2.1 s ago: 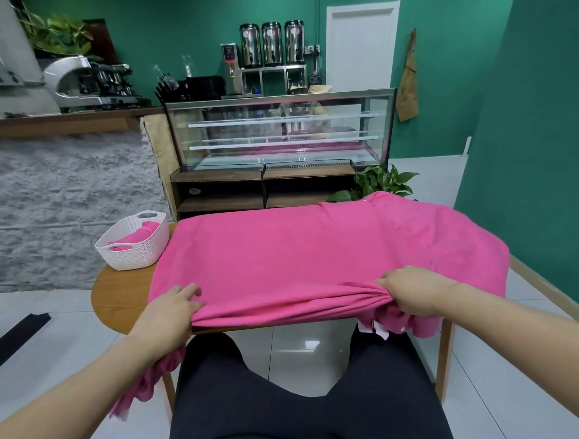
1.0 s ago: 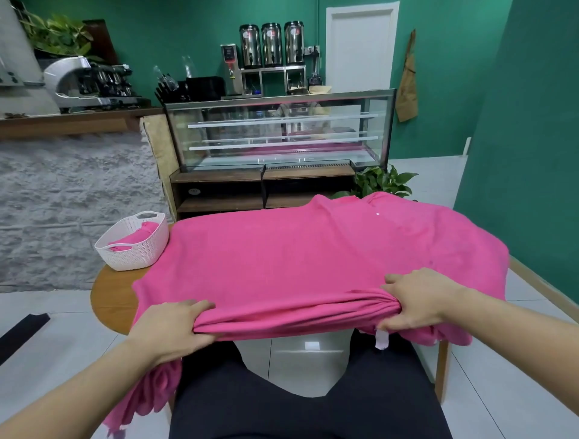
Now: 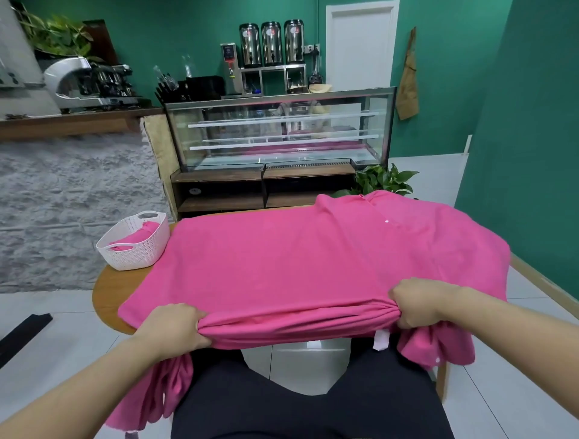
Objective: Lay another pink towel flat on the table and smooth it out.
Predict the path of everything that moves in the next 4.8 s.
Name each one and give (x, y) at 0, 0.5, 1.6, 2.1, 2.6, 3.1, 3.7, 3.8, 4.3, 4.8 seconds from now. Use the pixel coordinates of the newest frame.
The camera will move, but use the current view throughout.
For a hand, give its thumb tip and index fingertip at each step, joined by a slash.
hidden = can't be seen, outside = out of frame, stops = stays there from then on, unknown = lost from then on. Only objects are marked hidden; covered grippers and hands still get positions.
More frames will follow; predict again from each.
large pink towel with snap buttons: (285, 279) (289, 288) (280, 267) (278, 267) (281, 258) (276, 261) (274, 251) (273, 252) (270, 257) (265, 259)
left hand: (213, 337)/(197, 331) (231, 317)/(220, 317) (223, 218)/(210, 222) (227, 202)/(215, 203) (237, 199)/(233, 197) (241, 219)/(237, 216) (241, 199)/(237, 200) (243, 199)/(234, 201) (233, 217)/(226, 218) (226, 215)/(218, 213)
right hand: (398, 322)/(404, 316) (370, 311)/(378, 303) (343, 205)/(350, 202) (337, 188)/(341, 193) (326, 181)/(328, 183) (308, 214)/(315, 210) (297, 195)/(301, 196) (298, 194)/(301, 195) (292, 211)/(295, 210) (286, 209)/(286, 205)

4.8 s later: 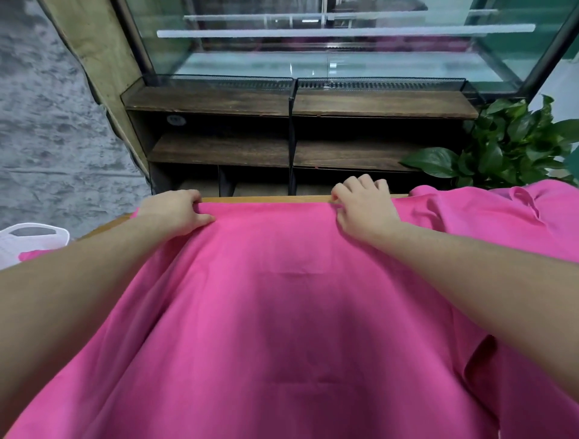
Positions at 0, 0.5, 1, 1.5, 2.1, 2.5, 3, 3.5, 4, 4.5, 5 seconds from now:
large pink towel with snap buttons: (294, 326) (275, 323) (268, 317) (265, 315) (269, 319) (270, 320) (273, 350) (295, 402) outside outside outside
left hand: (215, 215)/(199, 207) (149, 206)/(154, 209) (145, 213)/(155, 207) (131, 205)/(140, 194) (121, 215)/(120, 197) (136, 216)/(134, 199) (129, 258)/(128, 235) (58, 421)/(68, 415) outside outside outside
right hand: (342, 210)/(341, 199) (282, 242)/(272, 229) (281, 244)/(270, 230) (281, 244)/(270, 230) (280, 245)/(268, 229) (282, 243)/(271, 225) (234, 288)/(209, 257) outside/(133, 407) outside outside outside

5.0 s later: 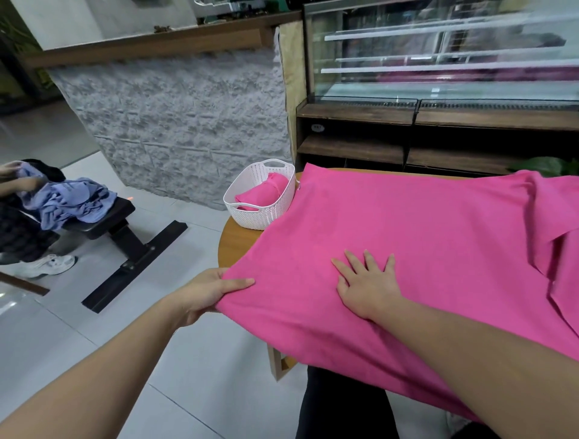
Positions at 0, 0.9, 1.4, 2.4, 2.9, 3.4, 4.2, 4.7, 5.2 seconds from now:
large pink towel with snap buttons: (412, 281) (406, 284) (411, 288) (429, 267) (442, 238) (449, 224) (470, 248) (475, 249) (510, 251)
left hand: (258, 282)/(255, 282) (227, 311)/(195, 318) (246, 282)/(231, 292) (532, 237)/(533, 232) (578, 229)/(568, 196) outside (567, 149)/(578, 149) outside/(574, 154) outside
right hand: (340, 275)/(334, 254) (341, 277)/(335, 257) (339, 279)/(334, 255) outside (568, 211)/(564, 204) outside outside outside outside

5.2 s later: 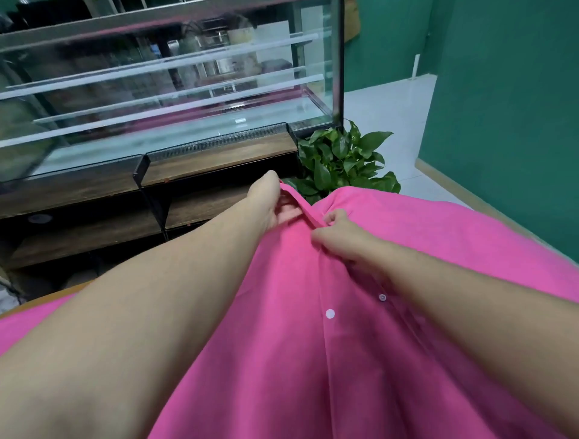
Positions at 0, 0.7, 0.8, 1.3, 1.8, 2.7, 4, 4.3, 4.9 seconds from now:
large pink towel with snap buttons: (235, 367) (255, 330) (256, 328) (261, 329) (271, 327) (179, 411) outside outside outside
left hand: (281, 189)/(288, 188) (303, 210)/(308, 208) (295, 216)/(301, 208) (306, 206)/(301, 206) (288, 208)/(303, 195) (380, 385)/(344, 409) outside outside outside
right hand: (316, 239)/(319, 224) (335, 237)/(328, 244) (335, 239)/(329, 246) (332, 241)/(336, 249) (344, 246)/(344, 252) (367, 309)/(369, 314) outside outside outside

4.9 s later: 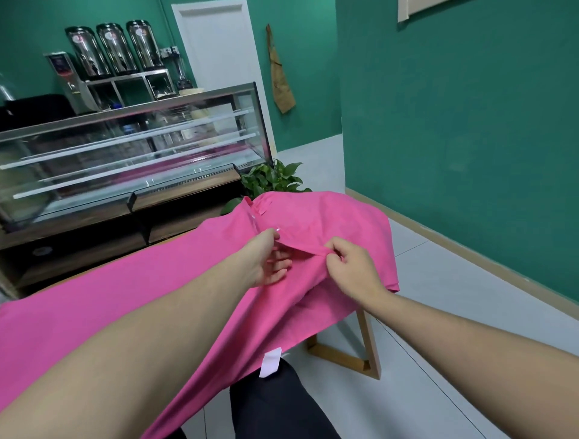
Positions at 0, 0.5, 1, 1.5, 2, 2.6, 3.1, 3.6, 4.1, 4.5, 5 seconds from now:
large pink towel with snap buttons: (176, 303) (201, 297) (207, 297) (213, 291) (214, 292) (201, 297) (189, 310) (188, 304) (189, 295) (186, 297) (175, 288)
left hand: (281, 240)/(286, 249) (307, 250)/(311, 255) (313, 252)/(317, 256) (330, 283)/(339, 274) (317, 272)/(324, 256) (266, 263)/(260, 256) (238, 275)/(242, 259) (184, 267)/(185, 261) (145, 256)/(140, 251) (131, 260)/(126, 259) (118, 261)/(132, 252)
right hand: (331, 258)/(329, 263) (345, 294)/(350, 298) (355, 303)/(356, 296) (361, 291)/(365, 299) (362, 294)/(374, 301) (320, 260)/(331, 270) (234, 275)/(226, 262) (205, 251)/(203, 242) (196, 239)/(190, 229) (197, 235)/(194, 223) (195, 241)/(180, 227)

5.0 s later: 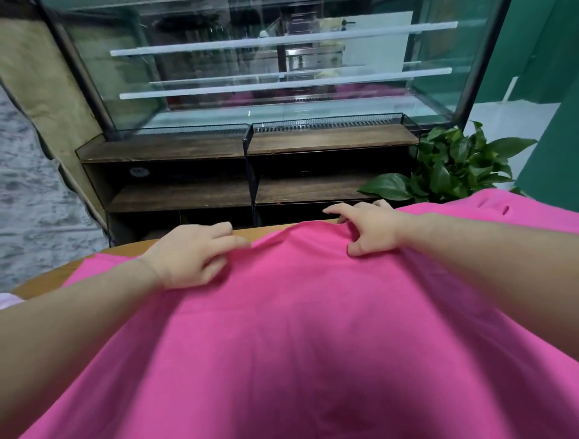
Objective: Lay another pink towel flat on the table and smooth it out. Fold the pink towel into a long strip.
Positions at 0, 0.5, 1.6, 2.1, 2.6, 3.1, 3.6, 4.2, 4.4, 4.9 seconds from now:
large pink towel with snap buttons: (303, 339) (292, 342) (291, 324) (288, 342) (291, 438) outside outside outside outside outside
left hand: (223, 258)/(247, 245) (196, 265)/(193, 258) (215, 225)/(209, 210) (215, 275)/(216, 259) outside/(259, 395) outside outside outside outside outside
right hand: (348, 250)/(325, 213) (371, 233)/(375, 231) (347, 208)/(345, 189) (342, 241)/(336, 231) outside/(302, 389) outside outside outside outside outside

